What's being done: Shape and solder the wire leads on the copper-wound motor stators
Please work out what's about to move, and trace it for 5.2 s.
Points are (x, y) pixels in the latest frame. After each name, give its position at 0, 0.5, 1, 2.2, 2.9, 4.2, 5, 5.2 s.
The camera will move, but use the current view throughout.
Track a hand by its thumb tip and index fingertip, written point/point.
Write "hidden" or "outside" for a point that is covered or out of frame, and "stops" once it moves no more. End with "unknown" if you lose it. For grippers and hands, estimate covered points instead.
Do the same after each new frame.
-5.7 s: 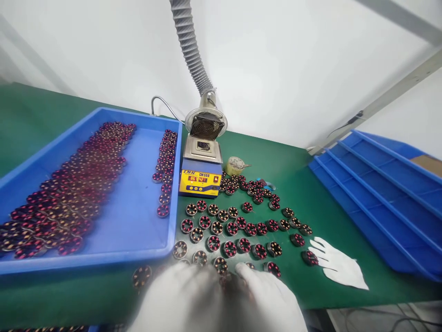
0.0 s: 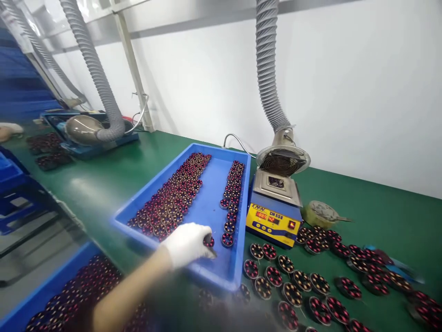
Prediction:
thin flat metal scraper: (334, 218) (334, 218) (334, 218) (299, 179) (294, 180) (297, 180) (295, 184) (299, 179)
left hand: (216, 252)/(207, 241) (214, 185)/(210, 180) (230, 190)/(231, 182) (235, 243)/(246, 245) (228, 242)/(245, 245) (238, 238)/(249, 243) stops

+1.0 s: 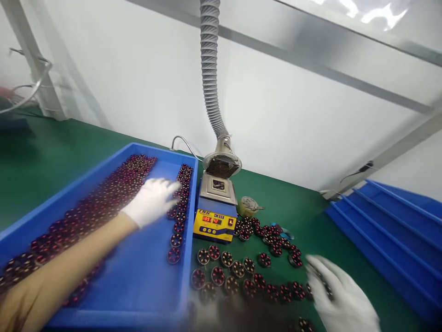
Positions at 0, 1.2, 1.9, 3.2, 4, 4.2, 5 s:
thin flat metal scraper: (256, 207) (234, 181) (231, 181) (233, 182) (232, 185) (235, 181) (229, 187)
left hand: (175, 198)/(176, 188) (180, 256)/(192, 254) (173, 258)/(191, 254) (183, 251)/(195, 251) (185, 249)/(194, 250) (183, 249)/(195, 249) (177, 255)/(192, 254)

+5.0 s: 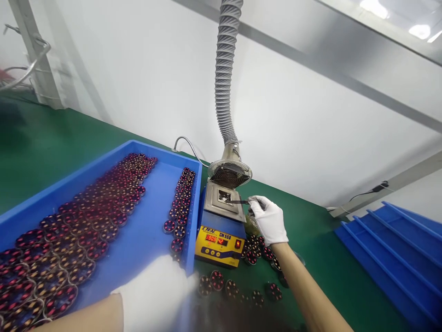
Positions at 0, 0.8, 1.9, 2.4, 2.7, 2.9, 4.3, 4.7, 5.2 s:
right hand: (251, 199)/(248, 200) (250, 198)/(246, 197) (252, 202)/(250, 204) (247, 203)/(245, 203) (252, 203)/(250, 202) (257, 201)/(255, 201) (260, 203)/(257, 203) (256, 203)/(253, 203) (250, 198)/(249, 197)

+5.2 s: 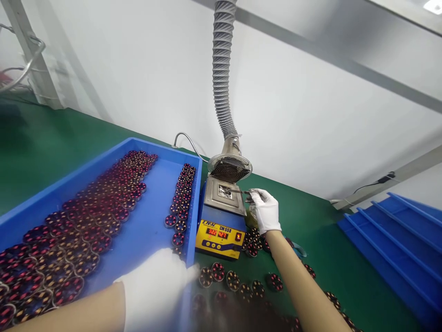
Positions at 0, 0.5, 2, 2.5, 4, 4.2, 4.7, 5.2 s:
left hand: (171, 282)/(194, 275) (171, 286)/(195, 275) (173, 284)/(194, 277) (175, 282)/(194, 278) (181, 281)/(194, 276) stops
right hand: (251, 191)/(250, 191) (255, 195)/(253, 194) (255, 192)/(253, 193) (259, 191)/(257, 191) (257, 196)/(255, 197) (260, 193)/(257, 194) (251, 187)/(248, 190) (256, 186)/(253, 189)

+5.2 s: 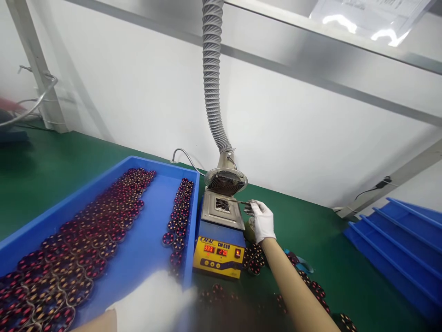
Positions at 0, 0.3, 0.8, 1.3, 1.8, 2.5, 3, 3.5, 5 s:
thin flat metal scraper: (241, 202) (239, 208) (242, 210) (237, 208) (234, 207) (240, 210) (240, 205) (248, 206) (234, 198)
left hand: (180, 306)/(194, 305) (179, 306)/(192, 304) (173, 307)/(191, 302) (172, 308)/(190, 301) (174, 310)/(189, 300) (167, 313)/(190, 301) stops
right hand: (251, 199)/(249, 202) (251, 201)/(249, 205) (256, 210)/(254, 210) (247, 206)/(245, 206) (245, 205)/(242, 204) (252, 209)/(248, 207) (254, 204)/(251, 203) (258, 204)/(254, 203) (242, 190)/(238, 191)

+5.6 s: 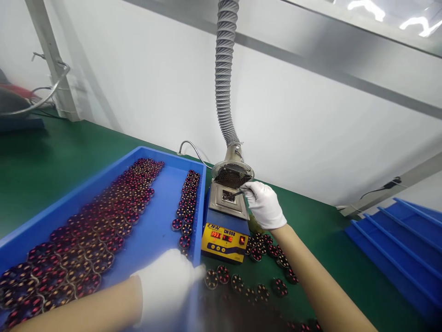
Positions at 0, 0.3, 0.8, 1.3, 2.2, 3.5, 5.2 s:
thin flat metal scraper: (239, 193) (233, 207) (222, 211) (243, 220) (277, 235) (282, 232) (292, 247)
left hand: (184, 280)/(199, 276) (184, 281)/(197, 278) (183, 282)/(198, 277) (181, 278)/(200, 275) (176, 277)/(198, 274) (284, 242)/(274, 219) unknown
right hand: (244, 188)/(242, 188) (244, 208)/(239, 206) (227, 229)/(222, 220) (247, 242)/(240, 230) (282, 229)/(279, 230) (283, 232)/(281, 230) outside

